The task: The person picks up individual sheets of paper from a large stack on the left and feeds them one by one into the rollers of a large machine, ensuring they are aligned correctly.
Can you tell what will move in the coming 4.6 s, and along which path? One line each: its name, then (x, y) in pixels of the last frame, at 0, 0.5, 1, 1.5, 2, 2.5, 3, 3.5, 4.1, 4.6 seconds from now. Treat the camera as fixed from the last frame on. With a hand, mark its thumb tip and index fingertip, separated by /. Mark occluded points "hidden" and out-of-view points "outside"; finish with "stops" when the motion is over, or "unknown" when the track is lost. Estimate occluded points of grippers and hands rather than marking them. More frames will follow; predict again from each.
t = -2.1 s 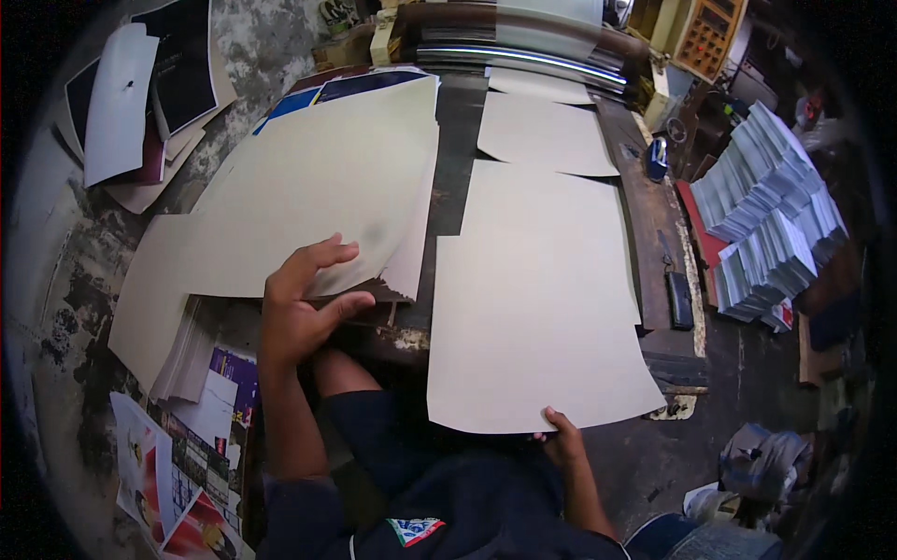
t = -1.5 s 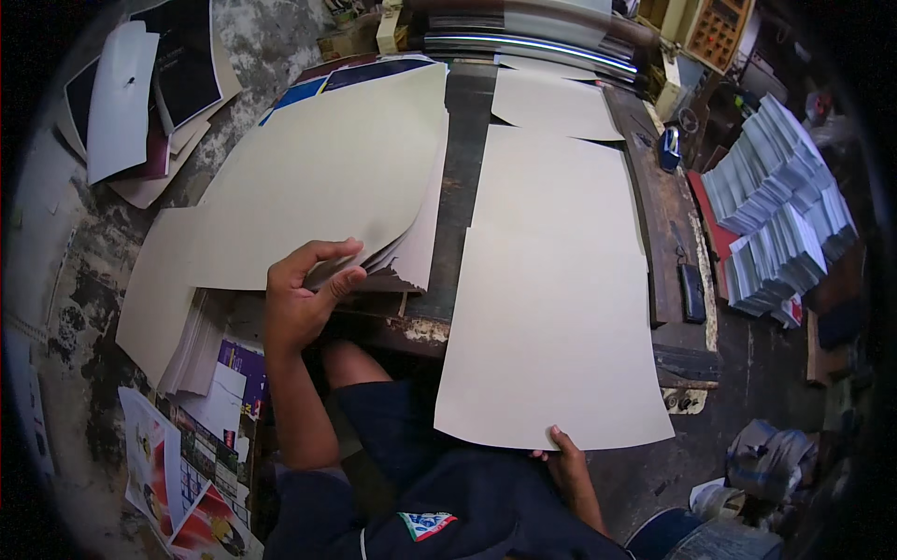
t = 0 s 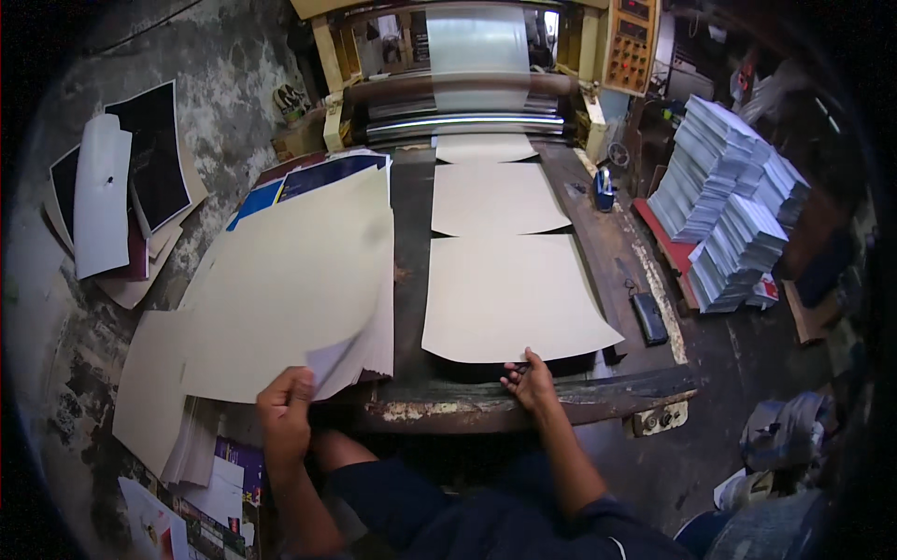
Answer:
cream paper sheet: (512, 297) (512, 224) stops
cream paper sheet: (292, 287) (446, 273) (476, 324) (511, 368) (516, 317) (502, 252) (479, 164) stops
cream paper sheet: hidden (216, 308) (216, 308) (307, 287) (299, 282) (504, 326) (530, 380) (531, 381) (529, 325) (500, 230)
cream paper sheet: hidden hidden hidden hidden hidden (306, 285) (294, 275) (310, 278) (283, 281) (331, 261)
left hand: (303, 372)/(309, 378) (382, 430)/(386, 427) (393, 404)/(378, 375) (352, 380)/(351, 363) (313, 365)/(332, 364) (426, 433)/(412, 407) (367, 381)/(356, 359) (334, 366)/(339, 347) (326, 362)/(331, 360) (375, 405)/(383, 388)
right hand: (529, 348)/(516, 356) (552, 363)/(515, 343) (529, 405)/(515, 410) (514, 450)/(495, 457) (529, 383)/(507, 388) (554, 408)/(539, 413) (522, 458)/(514, 466) (524, 465)/(513, 469) (528, 392)/(513, 396) (547, 386)/(529, 377)

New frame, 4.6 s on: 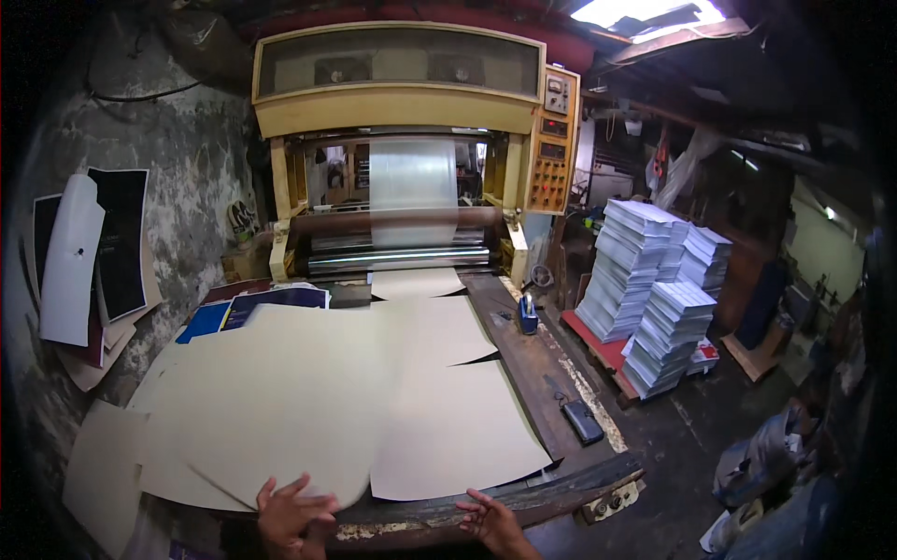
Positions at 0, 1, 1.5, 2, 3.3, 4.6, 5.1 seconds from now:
cream paper sheet: (287, 399) (463, 504) (452, 467) (425, 350) stops
cream paper sheet: hidden (264, 412) (252, 419) (364, 444) (459, 496) (450, 420) (435, 404)
cream paper sheet: hidden hidden hidden (213, 417) (258, 397) (287, 401) (260, 412)
left hand: (331, 518)/(335, 505) (316, 490)/(309, 472) (304, 481)/(303, 472) outside/(393, 557) (289, 461)/(275, 430) (277, 454)/(272, 443) (239, 438)/(247, 439)
right hand: (486, 497)/(469, 492) outside (488, 524)/(465, 533) (527, 503)/(489, 498) (487, 554)/(477, 558) (467, 466)/(449, 472) (476, 455)/(474, 454)

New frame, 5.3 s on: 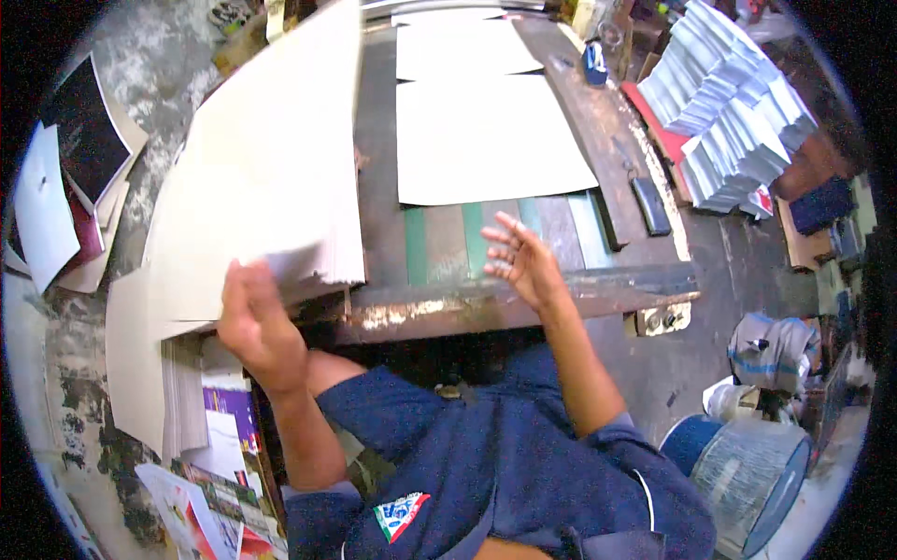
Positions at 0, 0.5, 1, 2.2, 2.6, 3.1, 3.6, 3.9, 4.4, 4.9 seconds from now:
cream paper sheet: (259, 168) (452, 187) (511, 240) (485, 64) stops
cream paper sheet: hidden (217, 193) (224, 166) (438, 122) (521, 235) (517, 205) outside stops
cream paper sheet: hidden hidden hidden (176, 213) (176, 213) (219, 170) (205, 178) (294, 94) (483, 231) (513, 258)
cream paper sheet: hidden hidden hidden hidden hidden hidden hidden (155, 231) (155, 231) (240, 179)
left hand: (255, 268)/(257, 262) (379, 341)/(338, 247) (324, 295)/(304, 225) (375, 330)/(374, 315) (294, 212)/(279, 176) (298, 279)/(299, 230) (218, 253)/(244, 267) (392, 366)/(379, 349) (329, 307)/(296, 249) (295, 275)/(292, 253)
right hand: (520, 226)/(500, 215) (511, 285)/(496, 294) (504, 346)/(488, 351) (526, 248)/(491, 238) (513, 324)/(499, 332) (522, 306)/(500, 316) (526, 279)/(508, 281) (567, 263)/(525, 254) (531, 334)/(520, 343) (530, 371)/(512, 379)

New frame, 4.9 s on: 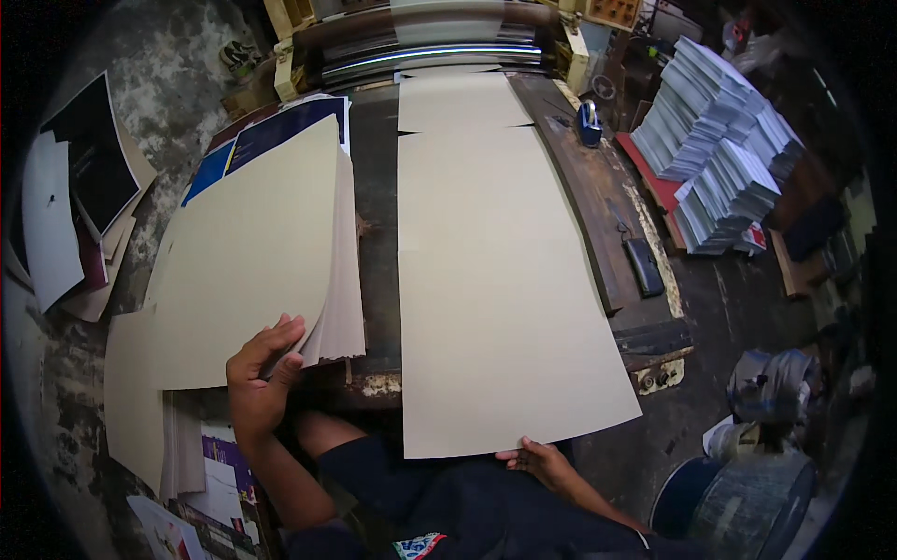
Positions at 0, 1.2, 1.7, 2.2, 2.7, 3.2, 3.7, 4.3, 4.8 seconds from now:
cream paper sheet: (505, 350) (452, 81) stops
cream paper sheet: (249, 259) (264, 237) (256, 246) (466, 287) (510, 329) (489, 272) (457, 69) stops
cream paper sheet: hidden hidden hidden (220, 275) (246, 255) (239, 264) (230, 259) (467, 269) (500, 334)
left hand: (302, 352)/(298, 328) (297, 337)/(302, 324) (296, 342)/(304, 331) (429, 460)/(420, 424) (326, 367)/(302, 330) (297, 347)/(296, 325) (229, 319)/(250, 339) outside/(571, 557) outside
right hand: (524, 436)/(507, 443) (662, 381)/(670, 378) (661, 377)/(665, 368) (550, 349)/(524, 344) (515, 399)/(499, 408) (516, 339)/(497, 347) (520, 340)/(510, 331) (530, 345)/(516, 349) (516, 410)/(504, 417)

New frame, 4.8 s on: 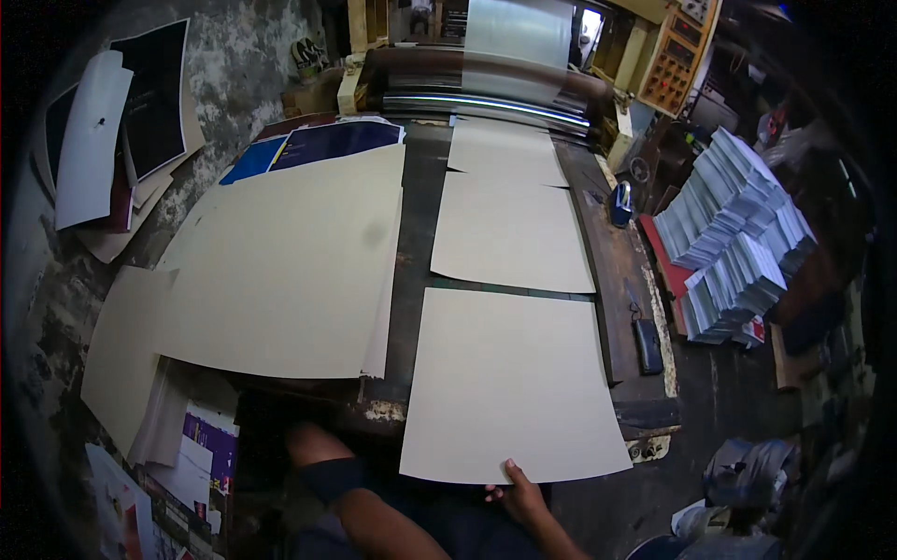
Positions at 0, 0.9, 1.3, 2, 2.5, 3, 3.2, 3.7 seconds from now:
cream paper sheet: (512, 385) (582, 214) stops
cream paper sheet: (287, 266) (295, 255) (307, 250) (464, 300) (518, 371) (518, 322) (518, 309) (511, 282)
cream paper sheet: hidden hidden hidden (234, 283) (302, 255) (307, 251) (305, 253) (286, 253)
left hand: outside (304, 380)/(321, 340) (324, 367)/(315, 343) (382, 466)/(390, 437) (314, 371)/(330, 348) (331, 383)/(320, 352) (316, 372)/(313, 351) (270, 328)/(266, 310)
right hand: (510, 459)/(495, 464) (524, 546)/(399, 511) outside (519, 403)/(485, 382) (491, 441)/(476, 443) (506, 381)/(485, 390) (508, 364)/(489, 370) (513, 372)/(510, 366)

